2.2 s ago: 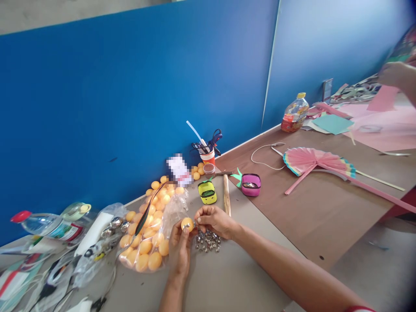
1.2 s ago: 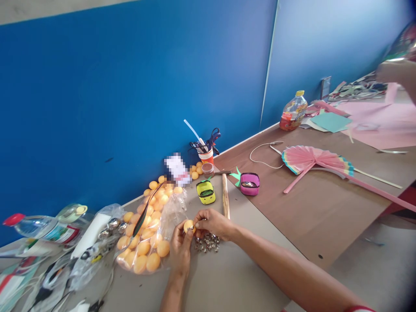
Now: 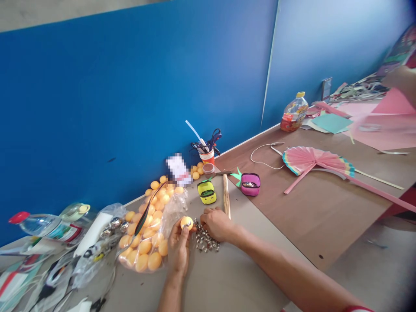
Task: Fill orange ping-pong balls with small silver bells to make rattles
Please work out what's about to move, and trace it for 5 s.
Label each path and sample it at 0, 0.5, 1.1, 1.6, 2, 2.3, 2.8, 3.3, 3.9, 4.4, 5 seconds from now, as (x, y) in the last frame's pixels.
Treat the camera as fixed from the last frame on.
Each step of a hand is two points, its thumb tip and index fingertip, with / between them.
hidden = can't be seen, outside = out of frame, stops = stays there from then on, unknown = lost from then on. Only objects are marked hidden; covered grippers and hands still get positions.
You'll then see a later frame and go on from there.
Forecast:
right hand: (206, 225)/(204, 227) (195, 223)/(196, 224) (195, 225)/(197, 225) (197, 225)/(197, 225) (196, 224)/(199, 222) (207, 222)/(204, 222) (204, 220)/(201, 224) (198, 220)/(197, 223) (201, 219)/(197, 223) (202, 224)/(198, 225) (201, 229)/(202, 227)

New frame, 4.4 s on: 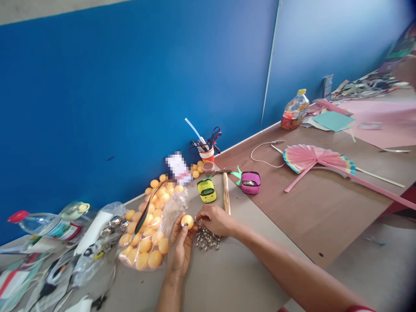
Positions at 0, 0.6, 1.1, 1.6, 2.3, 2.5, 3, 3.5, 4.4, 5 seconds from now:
right hand: (202, 223)/(198, 223) (201, 228)/(202, 226) (204, 222)/(201, 224) (196, 219)/(199, 218) (205, 229)/(205, 231) (205, 223)/(202, 226) (199, 215)/(197, 215) (196, 224)/(195, 224) (199, 225)/(196, 225) (200, 225)/(198, 224)

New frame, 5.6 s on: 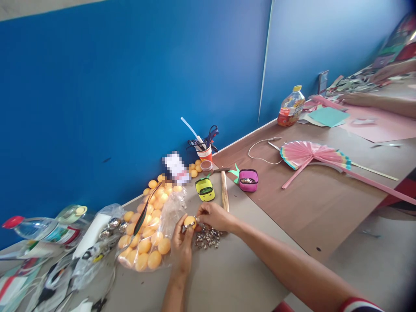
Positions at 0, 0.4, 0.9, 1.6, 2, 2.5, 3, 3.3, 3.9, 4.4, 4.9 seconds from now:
small silver bell: hidden hidden hidden (200, 215) (202, 214) (200, 211) (194, 222) stops
right hand: (199, 219)/(198, 220) (211, 219)/(209, 220) (205, 225)/(205, 224) (206, 218)/(202, 221) (204, 217)/(203, 216) (197, 212)/(201, 212) (195, 224)/(195, 224) stops

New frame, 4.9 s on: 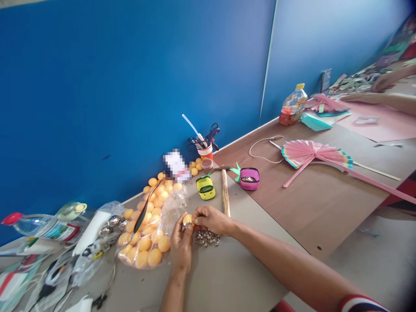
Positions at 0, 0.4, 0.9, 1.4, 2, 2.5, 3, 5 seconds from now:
small silver bell: hidden hidden hidden hidden hidden (200, 213) (196, 218) (196, 220)
right hand: (195, 222)/(194, 223) (197, 223)/(196, 224) (197, 223)/(196, 221) (197, 217)/(196, 218) (207, 221)/(206, 221) (204, 213)/(202, 215) (195, 220)/(196, 216) (198, 221)/(198, 220)

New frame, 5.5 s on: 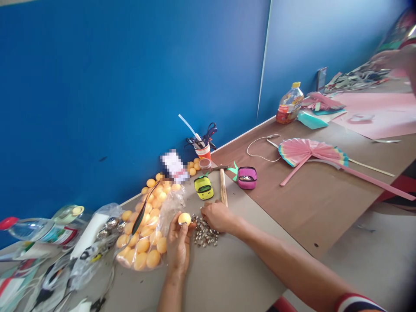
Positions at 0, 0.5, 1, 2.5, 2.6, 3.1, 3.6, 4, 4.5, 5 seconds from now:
small silver bell: hidden (198, 215) (195, 219) (192, 222) (192, 222) hidden hidden hidden hidden hidden
small silver bell: hidden hidden hidden hidden hidden hidden hidden (198, 212) (193, 217) (192, 221)
right hand: (207, 217)/(206, 219) (202, 216)/(201, 216) (193, 219)/(195, 216) (195, 223)/(193, 221) (196, 223)/(193, 221) (202, 215)/(199, 216) (204, 217)/(203, 219) (199, 213)/(200, 213) (194, 215)/(196, 215) (192, 222)/(192, 221)

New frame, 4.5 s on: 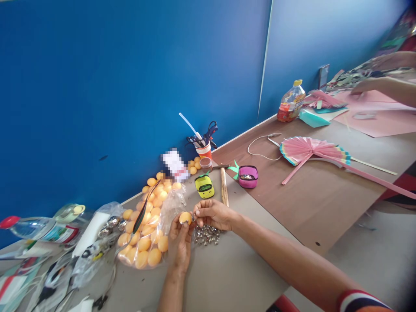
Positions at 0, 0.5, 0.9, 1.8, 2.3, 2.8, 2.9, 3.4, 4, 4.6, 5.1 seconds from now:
small silver bell: hidden hidden hidden hidden hidden hidden hidden (201, 210) (195, 216) (192, 219) (192, 221)
right hand: (195, 214)/(197, 214) (193, 220)/(193, 220) (195, 220)/(194, 220) (197, 221)/(193, 221) (200, 214)/(199, 215) (205, 217)/(204, 219) (204, 214)/(202, 218) (204, 212)/(200, 213) (197, 215)/(193, 215) (193, 220)/(192, 220) (194, 221)/(192, 222)

